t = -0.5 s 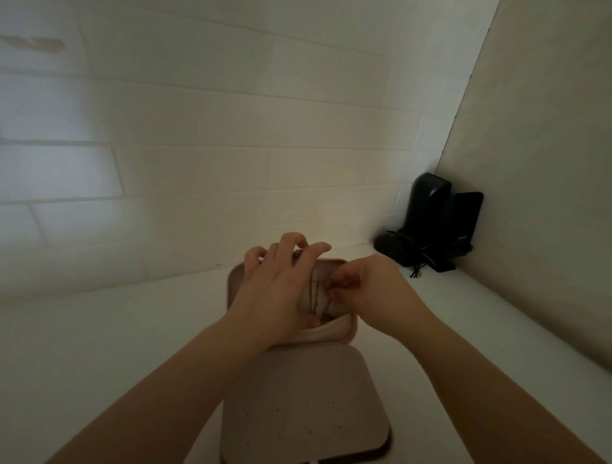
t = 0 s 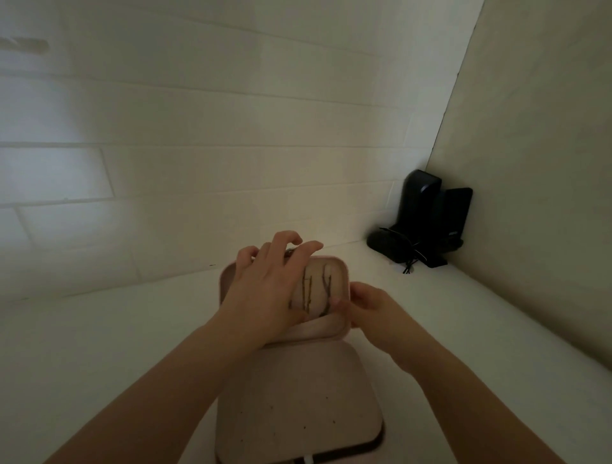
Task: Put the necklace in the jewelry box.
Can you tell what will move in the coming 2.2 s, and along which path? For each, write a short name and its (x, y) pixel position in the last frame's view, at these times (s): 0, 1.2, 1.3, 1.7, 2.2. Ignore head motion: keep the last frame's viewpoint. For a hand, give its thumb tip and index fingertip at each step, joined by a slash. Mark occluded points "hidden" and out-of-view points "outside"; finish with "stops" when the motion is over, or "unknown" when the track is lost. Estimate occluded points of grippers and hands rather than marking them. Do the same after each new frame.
pink jewelry box: (295, 359) (297, 375) (297, 385) (301, 428) (298, 417)
left hand: (319, 311)/(318, 243) (219, 288)/(247, 285) (215, 313)/(244, 300) outside/(228, 388) outside/(216, 401)
right hand: (329, 295)/(326, 292) (363, 284)/(338, 281) (370, 303)/(346, 286) (385, 448)/(373, 398) outside/(379, 387)

